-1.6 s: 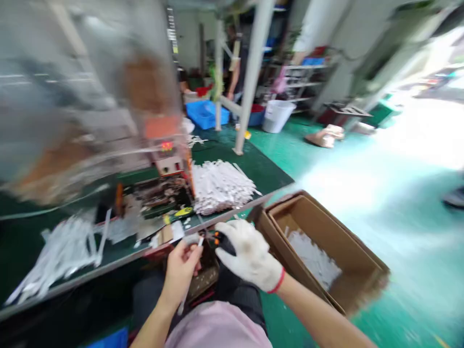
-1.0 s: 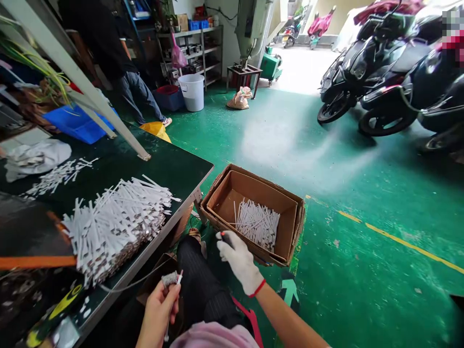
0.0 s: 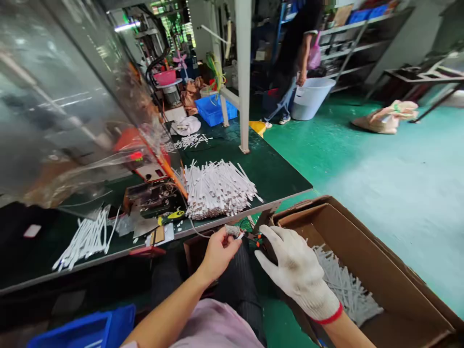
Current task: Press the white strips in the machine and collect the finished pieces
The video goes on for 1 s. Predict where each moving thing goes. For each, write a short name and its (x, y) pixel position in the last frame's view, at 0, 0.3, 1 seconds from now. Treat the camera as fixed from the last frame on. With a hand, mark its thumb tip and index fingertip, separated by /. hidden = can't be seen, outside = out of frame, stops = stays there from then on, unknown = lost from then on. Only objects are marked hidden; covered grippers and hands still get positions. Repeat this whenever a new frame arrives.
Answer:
black and orange cutting pliers: (257, 239) (235, 238) (206, 250)
single white strip: (239, 238) (219, 241) (182, 256)
left hand: (242, 239)/(235, 242) (223, 242)/(215, 248) (183, 258)/(184, 258)
right hand: (260, 246)/(261, 228) (240, 246)/(239, 227) (206, 257)/(206, 243)

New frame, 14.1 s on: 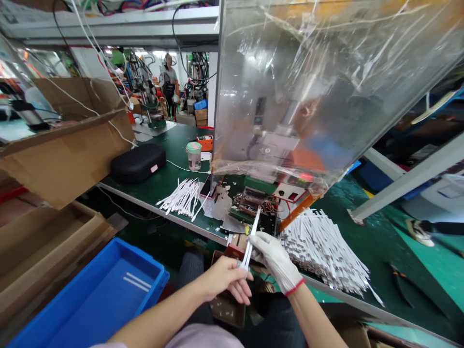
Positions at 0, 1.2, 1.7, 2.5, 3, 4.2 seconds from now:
pair of white strips: (251, 240) (247, 233) (247, 234) (248, 235) (248, 235) (211, 270)
left hand: (252, 274)/(251, 280) (251, 255)/(250, 271) (252, 255)/(253, 271) (250, 247)/(256, 271) (250, 247)/(256, 271) (187, 297)/(181, 323)
right hand: (248, 235)/(251, 245) (246, 224)/(246, 230) (246, 225)/(246, 229) (247, 211)/(248, 215) (246, 211)/(248, 216) (318, 246)/(323, 265)

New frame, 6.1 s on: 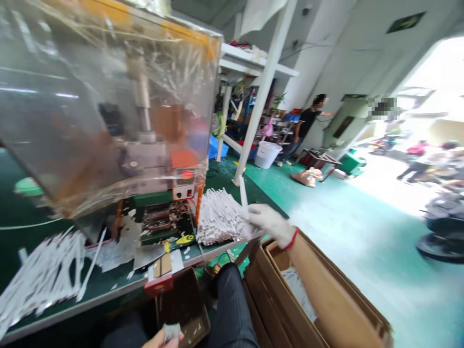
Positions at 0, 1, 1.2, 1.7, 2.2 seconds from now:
pair of white strips: (244, 202) (193, 280) (186, 276) (165, 254) (164, 252)
right hand: (241, 217)/(243, 223) (186, 293)/(185, 300) (178, 287)/(183, 300) (160, 251)/(167, 254) (161, 248)/(166, 251)

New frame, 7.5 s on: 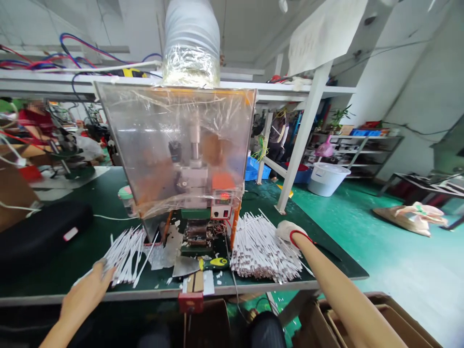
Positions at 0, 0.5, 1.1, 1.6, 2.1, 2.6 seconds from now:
pair of white strips: hidden (269, 210) (229, 259) (225, 268) stops
left hand: (113, 263)/(106, 266) (146, 321)/(146, 328) (219, 298)/(220, 311) (214, 320)/(210, 325) (205, 315)/(208, 318) (202, 312)/(206, 315)

